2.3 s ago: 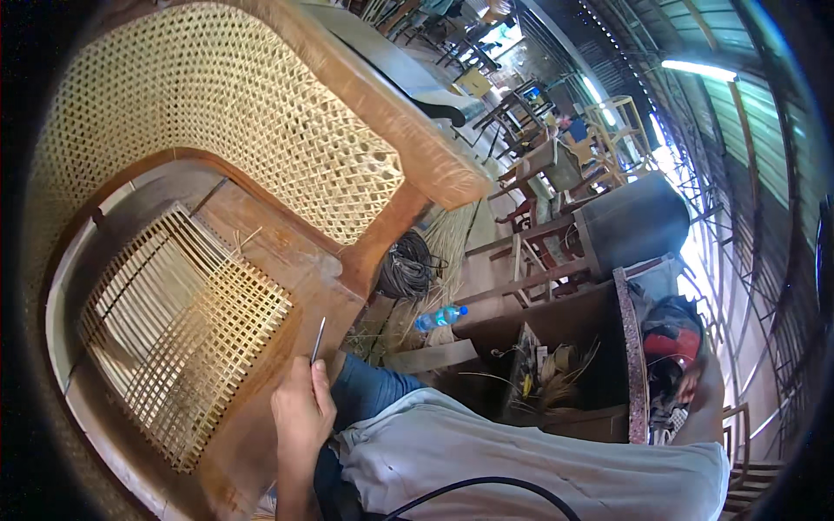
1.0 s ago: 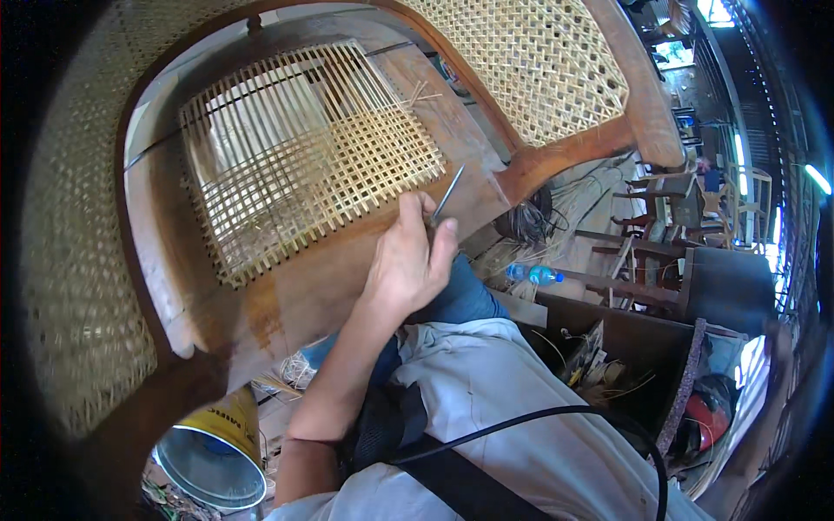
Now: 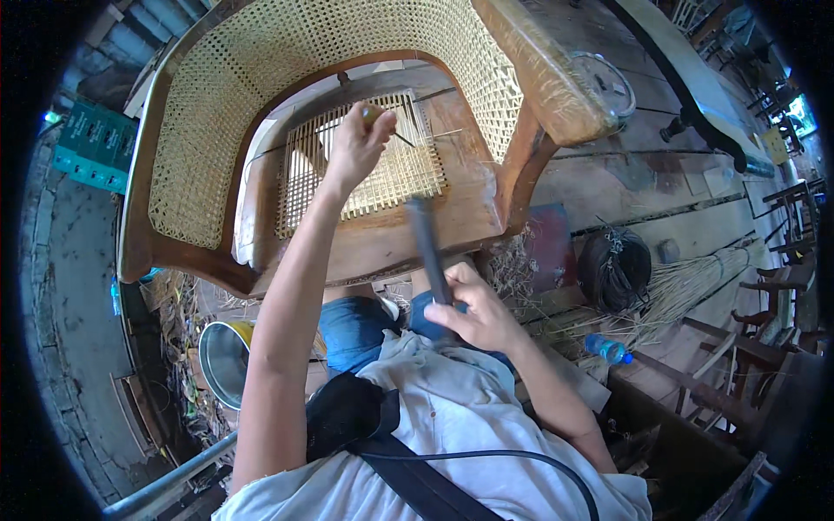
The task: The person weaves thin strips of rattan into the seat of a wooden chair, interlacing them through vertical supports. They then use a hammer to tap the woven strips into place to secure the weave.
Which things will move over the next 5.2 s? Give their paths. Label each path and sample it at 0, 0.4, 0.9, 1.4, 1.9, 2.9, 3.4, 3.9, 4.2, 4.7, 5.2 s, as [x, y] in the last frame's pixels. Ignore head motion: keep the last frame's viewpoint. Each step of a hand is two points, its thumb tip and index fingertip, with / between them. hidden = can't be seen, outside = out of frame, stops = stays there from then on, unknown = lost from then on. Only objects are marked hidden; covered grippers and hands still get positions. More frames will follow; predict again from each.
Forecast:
thin metal awl with wooden handle: [387, 129] [419, 119] [417, 120] [416, 122] [412, 122] [417, 132] [419, 137] [422, 140] [423, 140] [422, 148] [422, 150]
dark metal rod hammer: [435, 271] [417, 225] [424, 178] [413, 189] [416, 183] [419, 207] [425, 209] [427, 211] [432, 211] [436, 218] [432, 228]
left hand: [391, 113]/[385, 117] [430, 114]/[417, 113] [434, 120]/[423, 118] [426, 119]/[415, 117] [420, 118]/[411, 119] [429, 129]/[417, 129] [435, 130]/[420, 131] [437, 136]/[425, 137] [437, 140]/[425, 140] [436, 146]/[424, 146] [430, 139]/[418, 139]
right hand: [433, 306]/[430, 287] [417, 243]/[411, 217] [421, 184]/[415, 168] [415, 194]/[412, 169] [417, 190]/[416, 166] [418, 218]/[420, 191] [425, 217]/[425, 190] [428, 221]/[429, 195] [428, 225]/[427, 201] [435, 237]/[439, 210] [434, 244]/[437, 212]

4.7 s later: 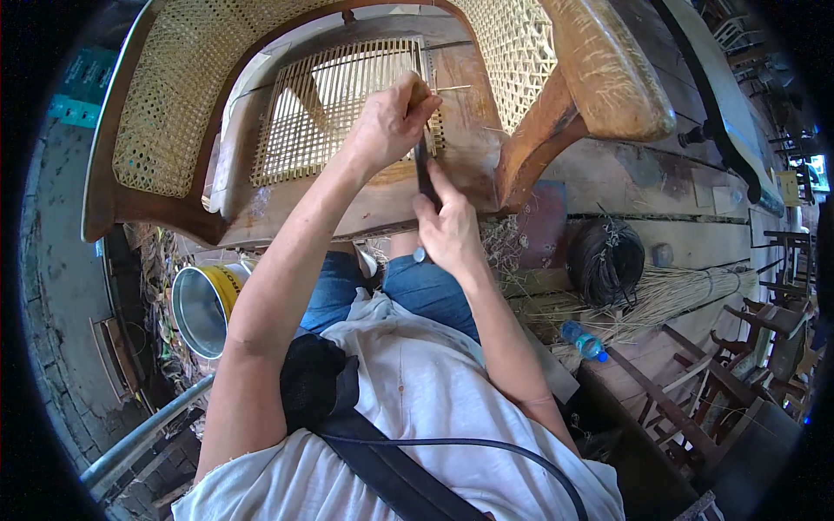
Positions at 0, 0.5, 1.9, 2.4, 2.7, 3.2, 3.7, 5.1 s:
thin metal awl with wooden handle: [420, 102] [418, 104] [414, 84] [417, 78] [399, 71] [406, 72] [410, 86] [407, 106]
dark metal rod hammer: [424, 181] [418, 191] [408, 154] [420, 145] [396, 161] [413, 136] [415, 151] [412, 190]
left hand: [435, 102]/[421, 99] [430, 93]/[416, 91] [430, 79]/[418, 76] [430, 74]/[420, 72] [413, 63]/[400, 62] [420, 69]/[407, 68] [425, 79]/[412, 76] [425, 98]/[410, 96]
right hand: [419, 203]/[429, 172] [417, 210]/[426, 174] [406, 165]/[411, 134] [417, 158]/[423, 130] [396, 178]/[403, 141] [408, 150]/[412, 124] [409, 165]/[419, 134] [408, 206]/[419, 167]

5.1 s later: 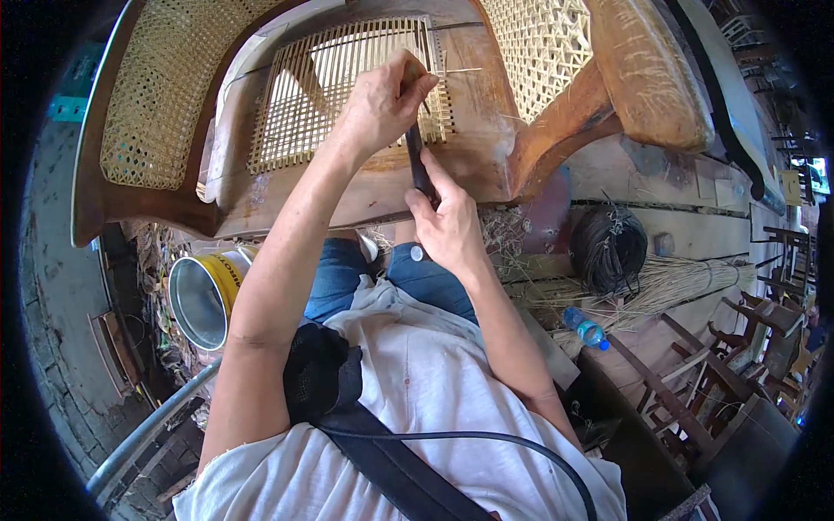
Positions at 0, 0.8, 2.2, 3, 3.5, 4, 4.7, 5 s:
thin metal awl with wooden handle: [416, 89] [409, 77] [411, 62] [413, 60] [411, 65] [413, 58] [413, 82] [413, 73]
dark metal rod hammer: [420, 177] [422, 174] [393, 141] [404, 124] [401, 142] [400, 142] [407, 160] [402, 165]
left hand: [435, 81]/[419, 78] [422, 66]/[409, 66] [427, 49]/[412, 48] [427, 54]/[416, 51] [427, 57]/[413, 54] [428, 50]/[414, 47] [432, 78]/[419, 74] [433, 67]/[419, 62]
right hand: [416, 193]/[427, 152] [417, 198]/[430, 161] [391, 152]/[394, 121] [398, 138]/[407, 108] [399, 158]/[408, 120] [397, 157]/[404, 122] [402, 171]/[411, 136] [397, 175]/[409, 141]

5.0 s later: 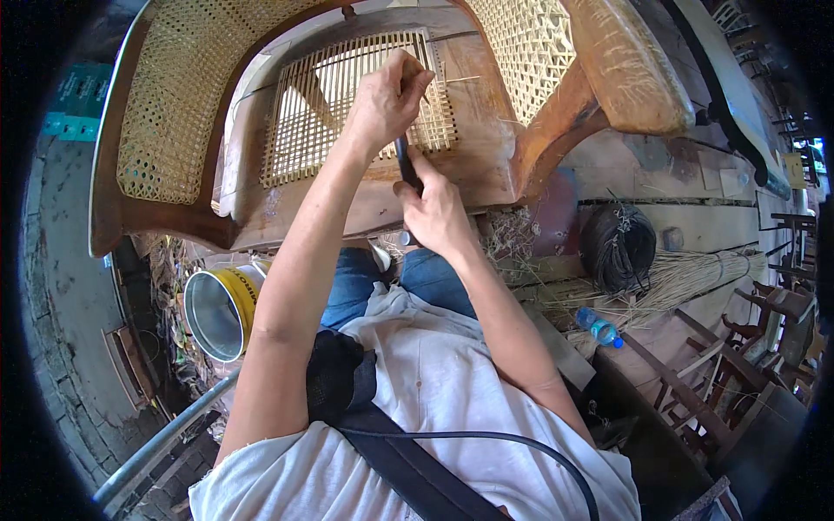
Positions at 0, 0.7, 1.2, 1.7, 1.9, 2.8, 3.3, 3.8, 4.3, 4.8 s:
thin metal awl with wooden handle: [413, 85] [415, 101] [420, 105] [418, 109] [419, 112] [402, 80] [425, 88] [416, 84] [414, 76] [413, 95]
dark metal rod hammer: [408, 173] [406, 187] [411, 185] [427, 181] [415, 191] [415, 179] [430, 162] [423, 163] [408, 147] [391, 197]
left hand: [431, 77]/[418, 74] [433, 93]/[419, 91] [436, 96]/[422, 96] [436, 101]/[421, 99] [437, 105]/[422, 102] [418, 70]/[400, 70] [435, 84]/[421, 83] [431, 77]/[416, 77] [429, 69]/[416, 67] [422, 78]/[410, 80]
right hand: [404, 183]/[414, 150] [405, 197]/[398, 178] [412, 196]/[406, 174] [421, 204]/[410, 187] [413, 212]/[401, 197] [420, 205]/[423, 176] [420, 179]/[429, 150] [419, 176]/[428, 149] [408, 158]/[417, 125] [394, 214]/[399, 175]

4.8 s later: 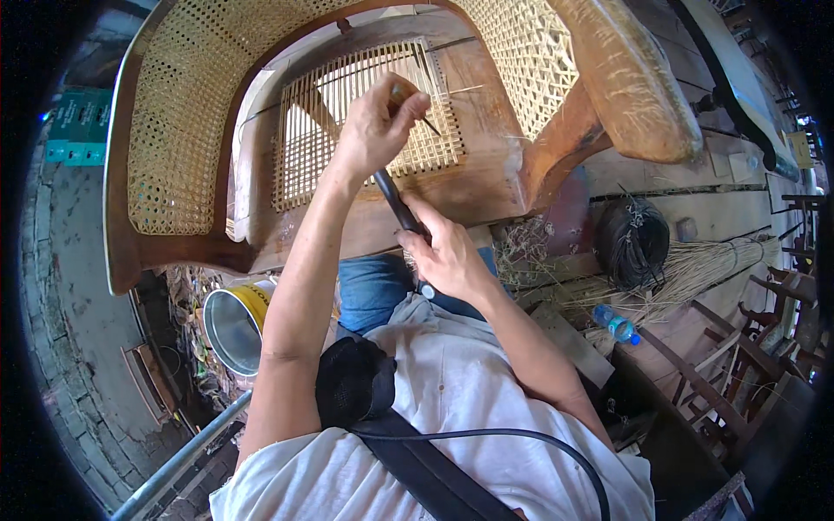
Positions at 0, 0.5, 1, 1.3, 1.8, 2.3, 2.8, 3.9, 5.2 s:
thin metal awl with wooden handle: [416, 112] [442, 121] [391, 80] [406, 88] [405, 91] [408, 99] [410, 97] [413, 110] [417, 130]
dark metal rod hammer: [403, 216] [471, 197] [423, 200] [407, 176] [415, 163] [418, 175] [423, 166] [424, 185] [431, 209]
left hand: [423, 95]/[412, 96] [452, 123]/[438, 117] [402, 68]/[389, 69] [418, 76]/[404, 76] [416, 81]/[405, 80] [422, 84]/[407, 82] [425, 87]/[411, 85] [426, 98]/[414, 94] [431, 114]/[417, 112]
right hand: [407, 233]/[409, 193] [466, 217]/[474, 184] [425, 223]/[429, 188] [407, 195]/[410, 163] [413, 181]/[420, 151] [415, 187]/[421, 156] [419, 183]/[425, 155] [421, 200]/[427, 168] [427, 223]/[435, 185]

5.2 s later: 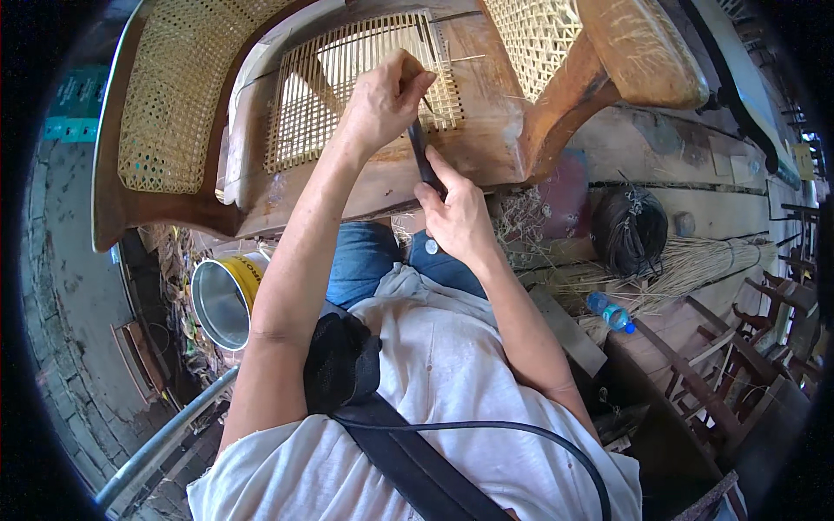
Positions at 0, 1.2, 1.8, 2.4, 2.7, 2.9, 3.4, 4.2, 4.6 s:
thin metal awl with wooden handle: [417, 91] [408, 51] [409, 49] [417, 55] [414, 50] [414, 48] [416, 54] [424, 62] [426, 65]
dark metal rod hammer: [427, 173] [416, 124] [415, 112] [424, 115] [412, 123] [424, 107] [423, 131] [415, 137] [423, 148]
left hand: [432, 75]/[418, 74] [422, 39]/[410, 38] [421, 42]/[407, 40] [431, 47]/[420, 45] [426, 40]/[414, 39] [429, 39]/[416, 36] [430, 45]/[416, 44] [437, 55]/[423, 53] [440, 59]/[425, 58]
right hand: [422, 186]/[432, 150] [413, 134]/[423, 106] [417, 124]/[419, 91] [422, 126]/[426, 98] [412, 134]/[417, 104] [418, 124]/[424, 95] [421, 141]/[424, 115] [412, 152]/[404, 141] [420, 159]/[416, 139]

